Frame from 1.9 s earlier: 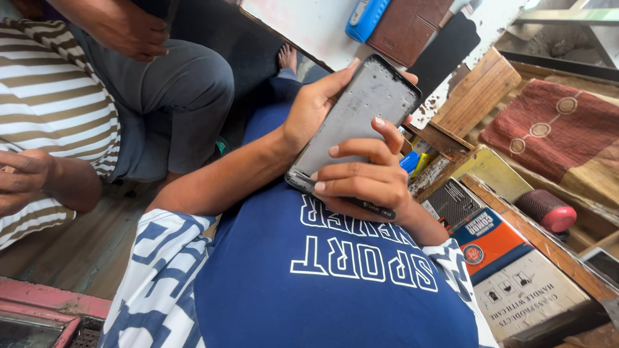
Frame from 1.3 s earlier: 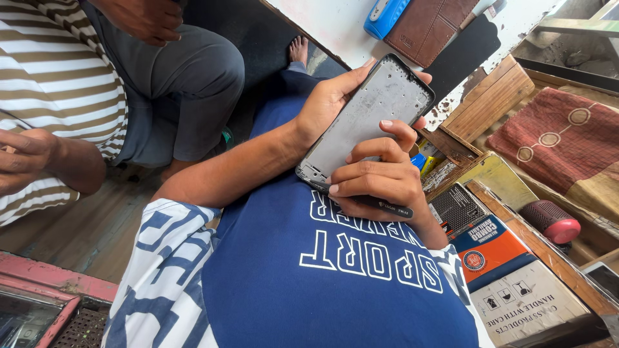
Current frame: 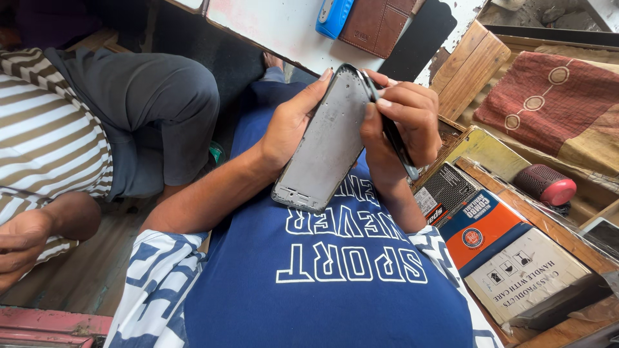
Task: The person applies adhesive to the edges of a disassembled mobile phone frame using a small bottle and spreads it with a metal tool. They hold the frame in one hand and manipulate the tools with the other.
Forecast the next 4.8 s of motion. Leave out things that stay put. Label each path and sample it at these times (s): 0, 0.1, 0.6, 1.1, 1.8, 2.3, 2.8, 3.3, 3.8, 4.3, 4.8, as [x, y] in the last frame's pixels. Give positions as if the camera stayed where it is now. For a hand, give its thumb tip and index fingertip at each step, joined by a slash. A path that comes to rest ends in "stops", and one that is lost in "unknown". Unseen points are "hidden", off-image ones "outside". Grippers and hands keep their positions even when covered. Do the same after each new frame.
disassembled phone frame: [327, 138] [328, 137] [327, 139] [332, 138] [284, 164] [287, 175] [289, 176] [291, 178] [290, 173] [296, 135] [302, 126]
black metal tweezers: [389, 126] [387, 120] [398, 118] [420, 113] [400, 125] [378, 101] [375, 100] [375, 96] [390, 85] [392, 88] [394, 95]
left hand: [323, 75]/[371, 90] [326, 73]/[369, 91] [326, 70]/[380, 84] [327, 74]/[380, 89] [303, 100]/[347, 127] [303, 115]/[341, 145] [306, 117]/[341, 153] [310, 116]/[347, 149] [309, 114]/[347, 158] [266, 59]/[345, 95] [265, 56]/[349, 100]
right hand: [366, 102]/[383, 105] [361, 102]/[377, 101] [359, 106]/[373, 101] [389, 103]/[407, 101] [372, 117]/[371, 111] [346, 106]/[360, 95] [346, 109]/[359, 95] [351, 108]/[364, 92] [371, 91]/[382, 74] [383, 97]/[391, 81] [388, 104]/[397, 86]

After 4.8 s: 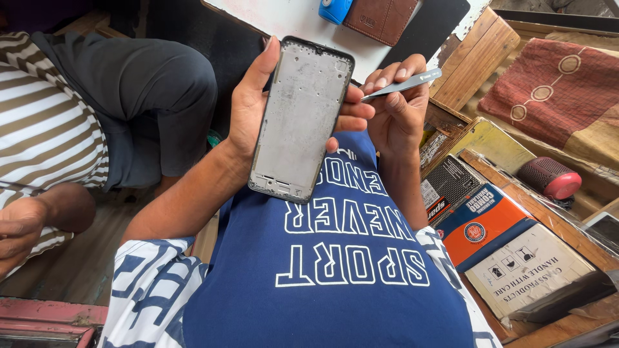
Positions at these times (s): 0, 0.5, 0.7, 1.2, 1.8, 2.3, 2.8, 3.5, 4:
disassembled phone frame: [301, 120] [303, 120] [301, 119] [300, 134] [302, 134] [304, 135] [307, 147] [306, 145] [303, 140]
black metal tweezers: [399, 86] [404, 89] [413, 85] [441, 76] [411, 86] [403, 97] [405, 115] [392, 155] [379, 184]
left hand: [261, 44]/[351, 92] [268, 46]/[362, 85] [265, 46]/[357, 86] [281, 60]/[348, 78] [285, 61]/[345, 99] [292, 63]/[344, 102] [308, 83]/[342, 103] [311, 88]/[336, 101] [300, 84]/[331, 97]
right hand: [394, 96]/[404, 76] [397, 98]/[410, 79] [404, 94]/[417, 77] [401, 81]/[438, 61] [372, 92]/[401, 74] [367, 96]/[396, 82] [367, 107]/[397, 102] [356, 145]/[380, 138] [341, 176]/[363, 165]

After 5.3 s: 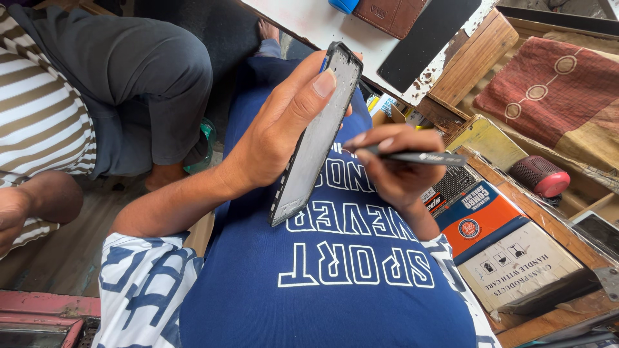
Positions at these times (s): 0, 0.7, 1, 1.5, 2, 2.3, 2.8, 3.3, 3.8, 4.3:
disassembled phone frame: [317, 134] [314, 134] [315, 133] [314, 132] [314, 132] [315, 111] [310, 71] [301, 62] [300, 62] [306, 64]
black metal tweezers: [404, 156] [397, 170] [396, 174] [401, 187] [381, 196] [390, 183] [406, 168] [409, 175] [429, 168] [398, 182]
left hand: [324, 79]/[349, 86] [320, 82]/[350, 80] [318, 81]/[347, 78] [317, 79]/[346, 75] [313, 74]/[338, 63] [300, 50]/[343, 40] [246, 54]/[330, 28] [218, 39]/[329, 26] [191, 39]/[324, 25] [195, 28]/[329, 30]
right hand: [362, 154]/[384, 142] [357, 163]/[381, 154] [354, 162]/[380, 154] [357, 176]/[379, 167] [342, 189]/[362, 177] [346, 171]/[369, 163] [363, 155]/[395, 149] [361, 161]/[394, 154] [392, 152]/[427, 149] [374, 148]/[356, 141]

